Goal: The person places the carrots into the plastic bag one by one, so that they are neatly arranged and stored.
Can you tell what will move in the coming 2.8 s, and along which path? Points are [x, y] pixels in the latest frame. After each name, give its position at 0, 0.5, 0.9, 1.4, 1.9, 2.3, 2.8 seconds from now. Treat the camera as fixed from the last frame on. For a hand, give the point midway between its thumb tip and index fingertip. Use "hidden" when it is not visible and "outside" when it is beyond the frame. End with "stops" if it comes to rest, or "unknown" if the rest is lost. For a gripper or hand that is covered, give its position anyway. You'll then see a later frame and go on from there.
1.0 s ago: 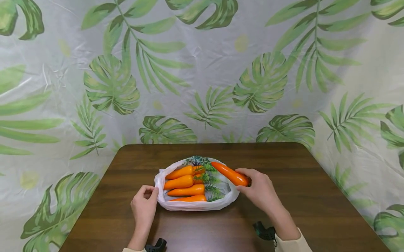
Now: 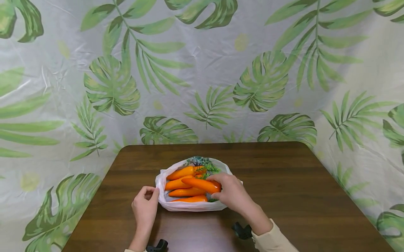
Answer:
glossy orange carrot without leaves: [202, 184] [189, 188] [184, 190] [180, 193] stops
right hand: [211, 188] [201, 188] [194, 188] [187, 191] [187, 190] [189, 191] [191, 187]

